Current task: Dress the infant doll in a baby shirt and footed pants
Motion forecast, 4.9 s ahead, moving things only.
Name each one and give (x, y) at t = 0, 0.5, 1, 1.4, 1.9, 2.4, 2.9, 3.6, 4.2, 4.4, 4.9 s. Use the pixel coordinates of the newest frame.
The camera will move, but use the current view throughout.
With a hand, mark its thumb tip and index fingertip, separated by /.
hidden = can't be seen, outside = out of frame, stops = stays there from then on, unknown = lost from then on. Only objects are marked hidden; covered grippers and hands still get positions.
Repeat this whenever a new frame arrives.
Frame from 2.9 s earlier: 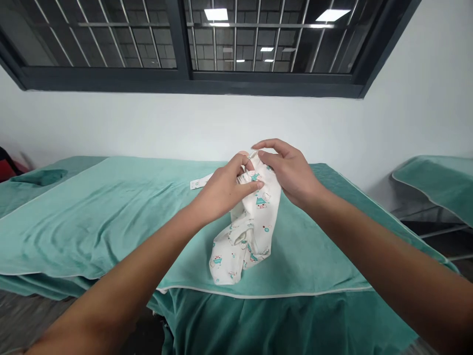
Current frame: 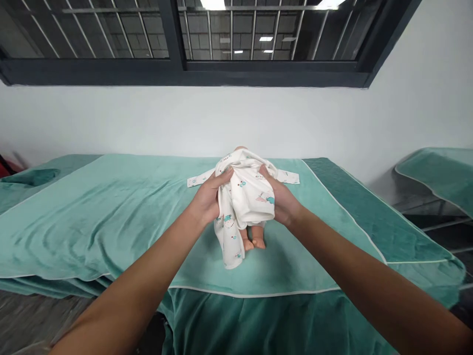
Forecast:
white printed baby pants: (242, 200) (247, 208) (249, 250) (252, 251) (251, 232) (249, 218) (245, 219) stops
left hand: (239, 167)/(245, 163) (255, 184)/(254, 179) (258, 227)/(262, 227) (266, 227)/(267, 224) (258, 219)/(261, 216) (257, 199)/(252, 200) (250, 199)/(248, 199) (248, 191)/(239, 197) (251, 192)/(245, 195) (248, 189)/(243, 194) (245, 192)/(245, 194)
right hand: (259, 163)/(239, 168) (266, 187)/(253, 185) (260, 228)/(256, 229) (268, 226)/(262, 222) (272, 206)/(273, 210) (269, 192)/(269, 197) (255, 201)/(253, 194) (251, 204)/(254, 202) (247, 202)/(245, 199) (248, 207)/(244, 201) (247, 193)/(245, 192)

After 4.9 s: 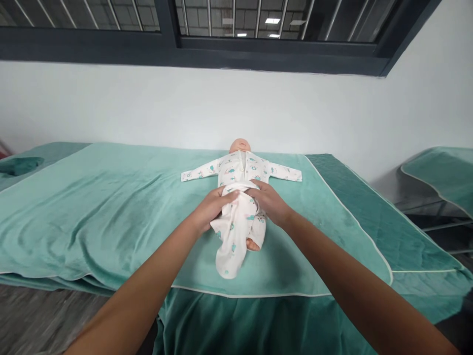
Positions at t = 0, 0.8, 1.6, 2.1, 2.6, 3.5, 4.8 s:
white printed baby pants: (238, 224) (241, 225) (239, 225) (250, 246) (239, 251) (236, 227) (234, 223)
left hand: (241, 192)/(242, 194) (244, 205)/(244, 204) (232, 203)/(232, 203) (243, 243)/(240, 244) (226, 250)/(226, 252) (220, 197)/(219, 204) (221, 224)/(223, 232)
right hand: (244, 192)/(242, 191) (238, 200)/(241, 198) (238, 207)/(233, 205) (242, 223)/(244, 223) (237, 227)/(243, 226) (236, 219)/(239, 217) (240, 203)/(243, 207)

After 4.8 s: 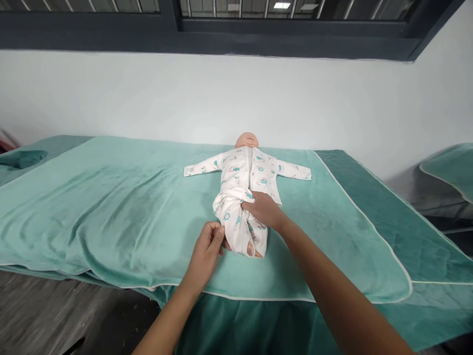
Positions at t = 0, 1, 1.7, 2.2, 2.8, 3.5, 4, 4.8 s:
white printed baby shirt: (250, 171) (250, 171) (250, 171) (250, 171) (251, 160) (251, 170) (250, 173) (246, 166)
left hand: (225, 225)/(227, 233) (217, 213)/(218, 206) (218, 203)/(224, 202) (223, 191)/(221, 195) (240, 182)/(242, 179) (199, 167)/(203, 170) (190, 184)/(188, 179) (225, 205)/(222, 207)
right hand: (245, 202)/(248, 206) (245, 200)/(242, 200) (256, 195)/(252, 197) (254, 190)/(253, 190) (255, 184)/(255, 190) (302, 178)/(302, 180) (312, 194)/(310, 190) (264, 207)/(270, 206)

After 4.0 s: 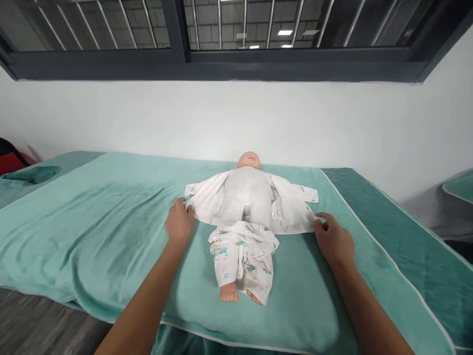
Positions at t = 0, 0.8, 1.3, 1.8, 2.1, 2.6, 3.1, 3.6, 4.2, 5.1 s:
white printed baby pants: (244, 256) (243, 259) (242, 254) (238, 249) (239, 249) (245, 244) (241, 237) (246, 242) (246, 234) (244, 229)
white printed baby shirt: (249, 197) (249, 184) stops
left hand: (189, 206)/(187, 200) (221, 234)/(218, 234) (218, 223)/(215, 225) (211, 214)/(209, 216) (214, 215)/(213, 217) (215, 213)/(214, 215) (225, 189)/(222, 192) (228, 195)/(226, 201) (229, 181)/(226, 184) (226, 175)/(221, 181)
right hand: (318, 221)/(316, 216) (264, 239)/(270, 236) (264, 227)/(270, 229) (264, 227)/(269, 231) (266, 223)/(270, 228) (272, 199)/(275, 203) (265, 208)/(270, 210) (274, 199)/(277, 204) (274, 192)/(268, 190) (263, 176)/(264, 181)

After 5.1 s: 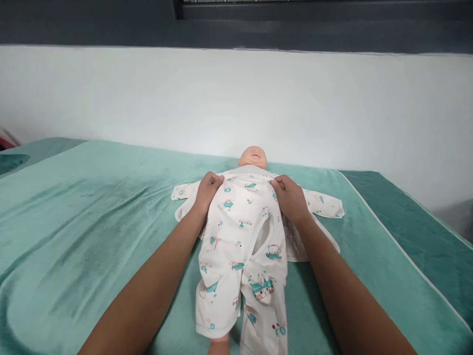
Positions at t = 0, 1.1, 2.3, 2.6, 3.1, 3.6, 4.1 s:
left hand: (223, 176)/(217, 183) (231, 183)/(233, 185) (223, 187)/(222, 198) (221, 207)/(221, 204) (222, 222)/(231, 205) (226, 217)/(230, 197) (227, 218)/(231, 196)
right hand: (273, 180)/(273, 187) (262, 196)/(268, 201) (280, 208)/(277, 201) (277, 197)/(279, 200) (277, 209)/(270, 200) (279, 205)/(278, 197) (278, 189)/(275, 194)

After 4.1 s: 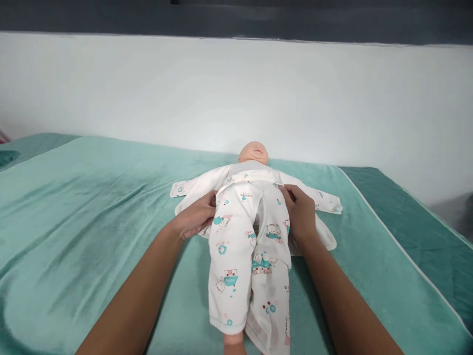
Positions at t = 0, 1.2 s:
right hand: (280, 187)/(277, 191) (276, 200)/(278, 200)

